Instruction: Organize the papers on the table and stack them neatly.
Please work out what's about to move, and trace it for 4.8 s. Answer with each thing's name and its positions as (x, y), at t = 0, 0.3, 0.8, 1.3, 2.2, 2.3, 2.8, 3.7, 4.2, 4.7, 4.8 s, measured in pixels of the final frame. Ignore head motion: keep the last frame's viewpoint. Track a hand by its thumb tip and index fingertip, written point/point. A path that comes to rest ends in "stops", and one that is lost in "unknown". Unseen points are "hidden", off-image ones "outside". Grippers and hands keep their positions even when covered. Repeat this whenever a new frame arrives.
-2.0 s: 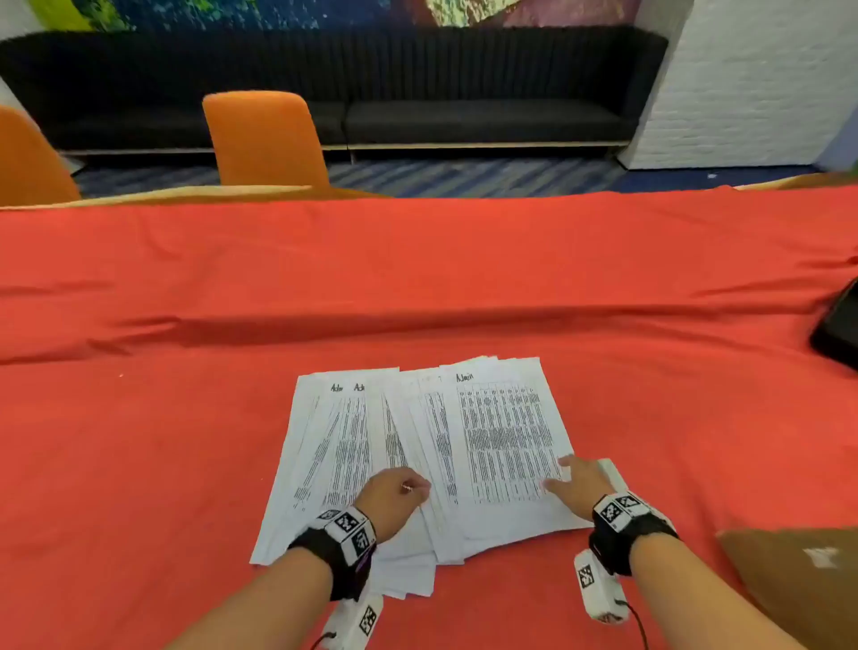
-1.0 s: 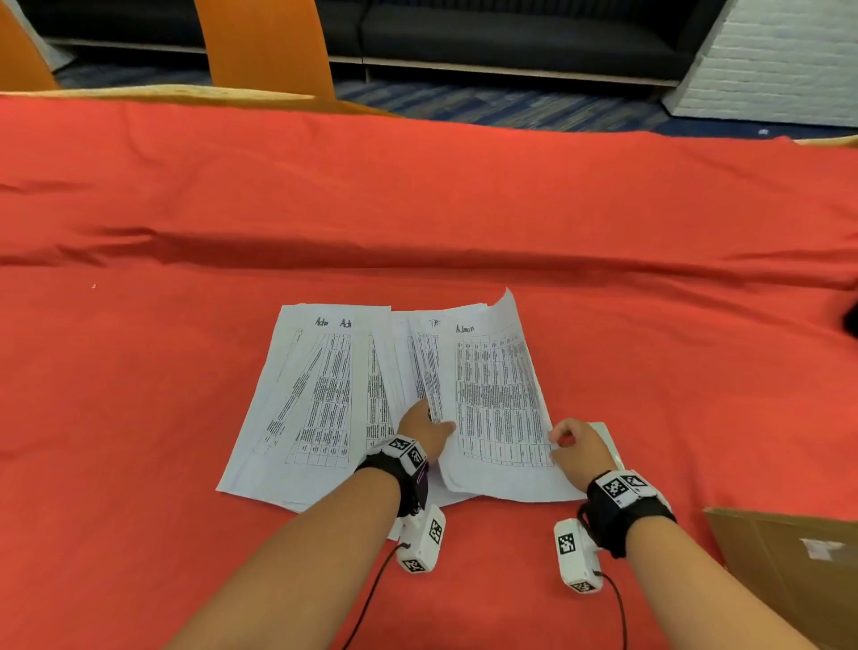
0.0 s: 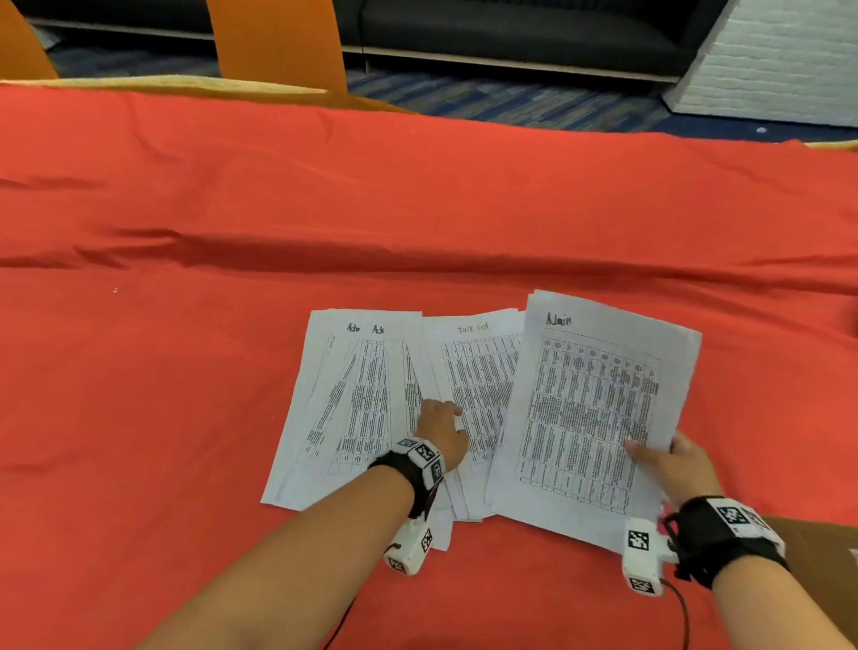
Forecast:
stack of printed papers headed Admin: (590, 422) (607, 424) (564, 403) (552, 414) (578, 414) (578, 418) (584, 421) (534, 400) (537, 422) (578, 407) (575, 399)
left hand: (461, 428)/(457, 410) (468, 409)/(459, 394) (439, 419)/(449, 414) (464, 419)/(476, 413) (484, 416)/(444, 396) (489, 424)/(442, 392) (406, 408)/(401, 389) (399, 416)/(394, 405) (413, 425)/(410, 415) (375, 425)/(363, 400) (381, 419)/(369, 392)
right hand: (624, 445)/(628, 430) (638, 448)/(645, 431) (603, 425)/(598, 406) (597, 420)/(618, 388) (624, 423)/(624, 402) (623, 426)/(623, 404) (625, 433)/(627, 410) (574, 422)/(571, 396) (575, 432)/(586, 403) (612, 434)/(615, 411) (606, 432)/(608, 405)

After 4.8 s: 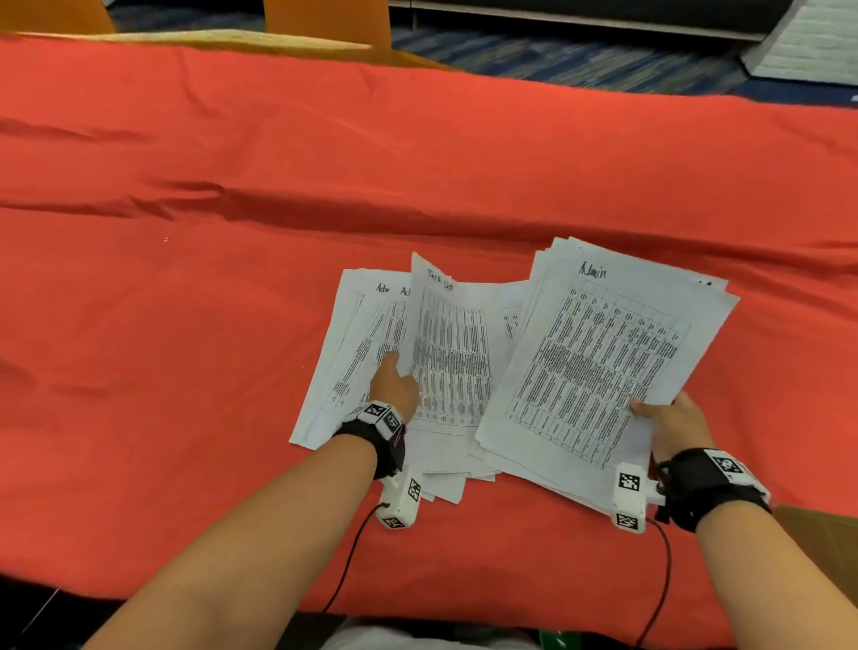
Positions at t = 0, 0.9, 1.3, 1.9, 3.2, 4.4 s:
stack of printed papers headed Admin: (601, 373) (559, 373) (613, 387) (618, 386) (572, 394) (535, 366)
left hand: (404, 376)/(395, 350) (490, 381)/(476, 351) (486, 386)/(475, 376) (442, 383)/(427, 361) (436, 387)/(422, 354) (469, 370)/(473, 347)
right hand: (630, 407)/(635, 381) (598, 397)/(599, 371) (656, 413)/(660, 395) (660, 412)/(661, 393) (617, 412)/(616, 390) (569, 386)/(572, 369)

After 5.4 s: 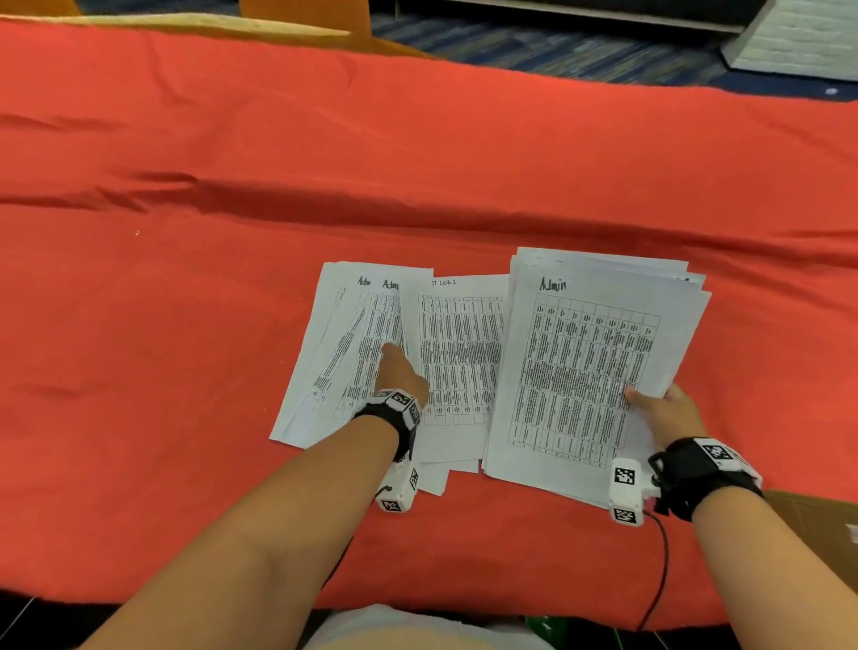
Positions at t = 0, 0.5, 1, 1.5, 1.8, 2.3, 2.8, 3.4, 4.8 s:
stack of printed papers headed Admin: (587, 381) (556, 355) (523, 363) (587, 366) (594, 368) (572, 369) (565, 371) (524, 369) (551, 366)
fanned pile of loose printed sheets: (351, 348) (351, 348) (351, 348) (383, 367) (385, 370) (380, 374) (383, 375) (353, 358) (380, 374)
left hand: (409, 381)/(401, 352) (444, 371)/(451, 352) (442, 387)/(456, 364) (374, 382)/(346, 362) (367, 390)/(347, 362) (354, 394)/(352, 383) (353, 400)/(355, 379) (389, 363)/(388, 345) (370, 386)/(342, 360)
right hand: (624, 387)/(631, 373) (586, 373)/(591, 361) (560, 365)/(565, 358) (624, 378)/(627, 371) (617, 374)/(632, 379) (605, 380)/(609, 378) (596, 381)/(602, 381) (561, 373)/(559, 364) (587, 378)/(590, 357)

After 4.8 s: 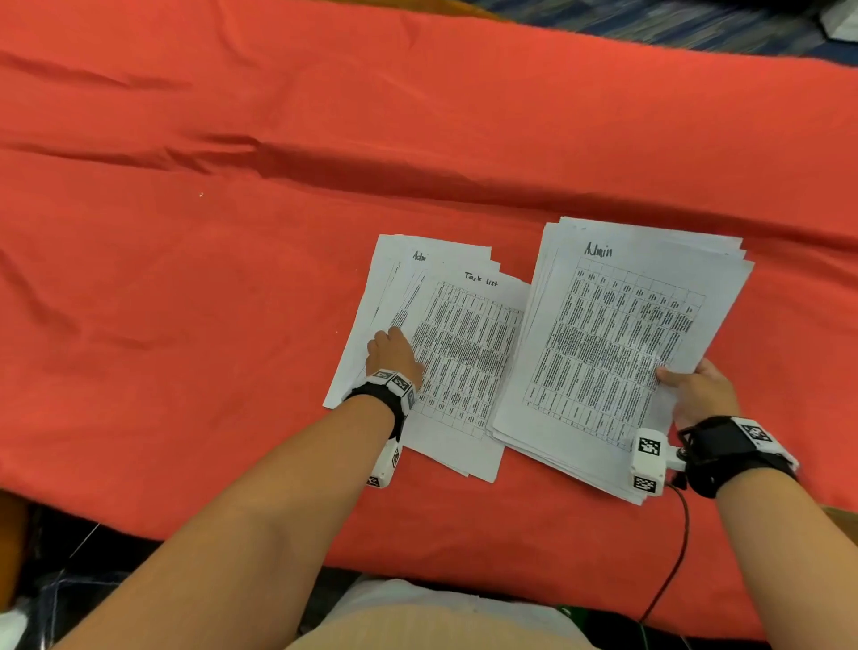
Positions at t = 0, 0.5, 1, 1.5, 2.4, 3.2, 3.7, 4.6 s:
stack of printed papers headed Admin: (614, 358) (603, 358) (600, 357) (594, 359) (562, 338) (573, 341) (578, 341) (558, 339)
fanned pile of loose printed sheets: (436, 351) (432, 348) (432, 351) (433, 351) (405, 321) (420, 339) (422, 344) (417, 345)
left hand: (422, 363)/(395, 334) (409, 346)/(411, 349) (392, 361)/(400, 353) (391, 360)/(394, 349) (476, 335)/(475, 315) (413, 341)/(405, 325) (391, 354)/(368, 336) (375, 352)/(369, 316)
right hand: (653, 373)/(659, 352) (650, 371)/(655, 348) (647, 372)/(651, 348) (642, 369)/(646, 345) (606, 345)/(604, 341) (618, 352)/(623, 333) (620, 355)/(626, 336) (601, 351)/(607, 331)

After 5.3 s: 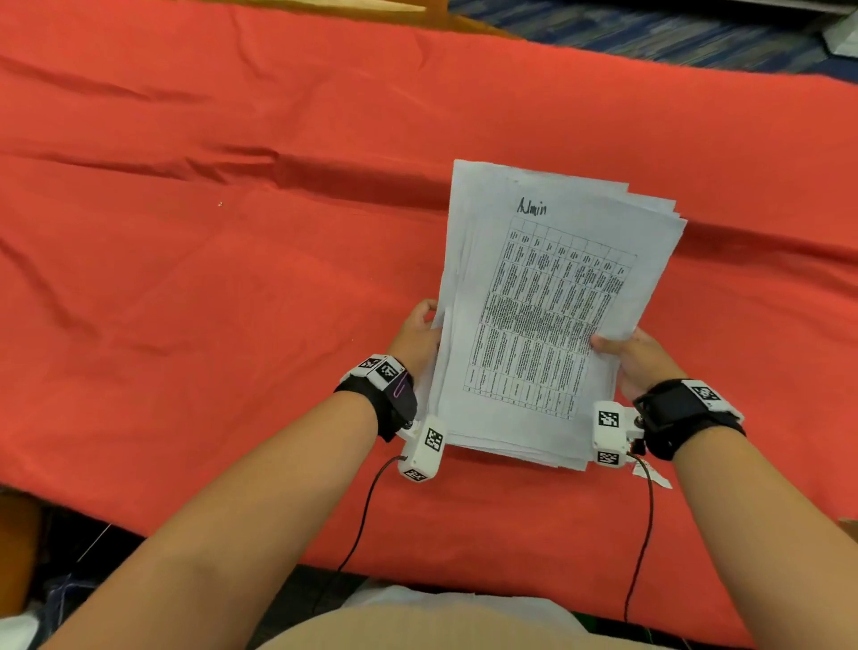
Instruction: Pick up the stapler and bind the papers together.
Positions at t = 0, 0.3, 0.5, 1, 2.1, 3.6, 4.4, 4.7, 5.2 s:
stack of printed papers headed Admin: (546, 316) (529, 303) (542, 251) (535, 265) (538, 225) (531, 326) (533, 323) (532, 321) (535, 312)
left hand: (457, 324)/(456, 314) (465, 302)/(451, 291) (454, 291)/(450, 261) (471, 252)/(460, 234) (449, 208)/(440, 213) (439, 302)/(426, 283) (423, 269)/(418, 297) (426, 259)/(421, 294) (448, 296)/(436, 286)
right hand: (577, 333)/(585, 318) (577, 317)/(596, 289) (583, 299)/(590, 272) (566, 280)/(575, 256) (624, 298)/(615, 283) (620, 327)/(614, 304) (652, 292)/(652, 308) (659, 286)/(627, 299) (603, 325)/(610, 304)

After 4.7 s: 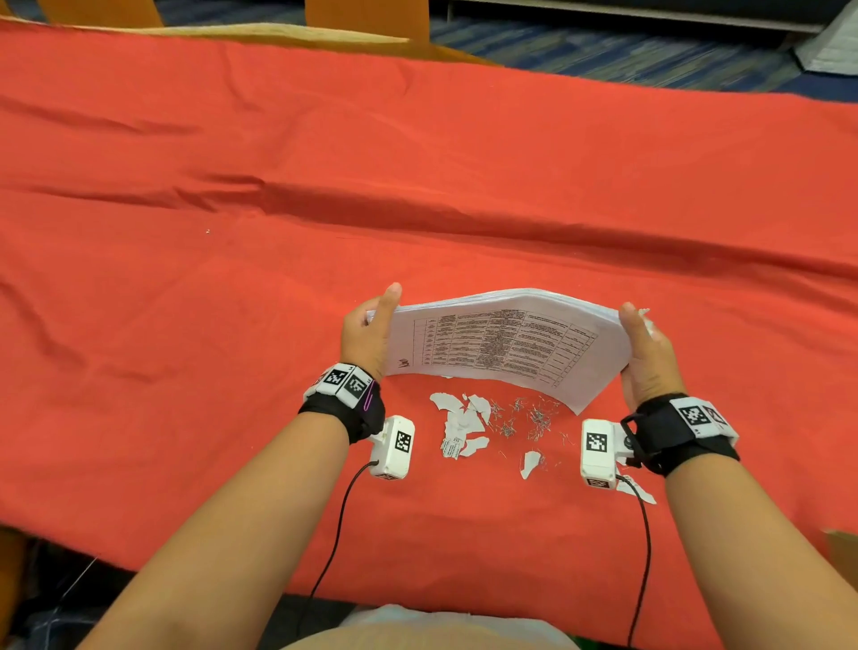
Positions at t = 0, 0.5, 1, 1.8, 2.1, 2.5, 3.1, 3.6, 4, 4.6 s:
stack of printed papers headed Admin: (504, 342) (508, 332) (511, 343) (517, 340) (527, 326) (555, 314) (519, 330) (511, 334) (514, 333) (518, 318)
left hand: (398, 284)/(397, 318) (424, 318)/(412, 309) (426, 342)/(418, 322) (439, 335)/(433, 317) (483, 307)/(468, 306) (461, 297)/(457, 290) (451, 274)/(453, 260) (432, 290)/(411, 253) (434, 280)/(427, 246) (445, 269)/(438, 261)
right hand: (622, 305)/(599, 317) (573, 344)/(582, 322) (576, 360)/(583, 332) (594, 361)/(614, 336) (563, 313)/(587, 225) (594, 300)/(595, 288) (551, 332)/(557, 306) (542, 336)/(553, 299) (545, 332)/(551, 300) (545, 321)/(557, 297)

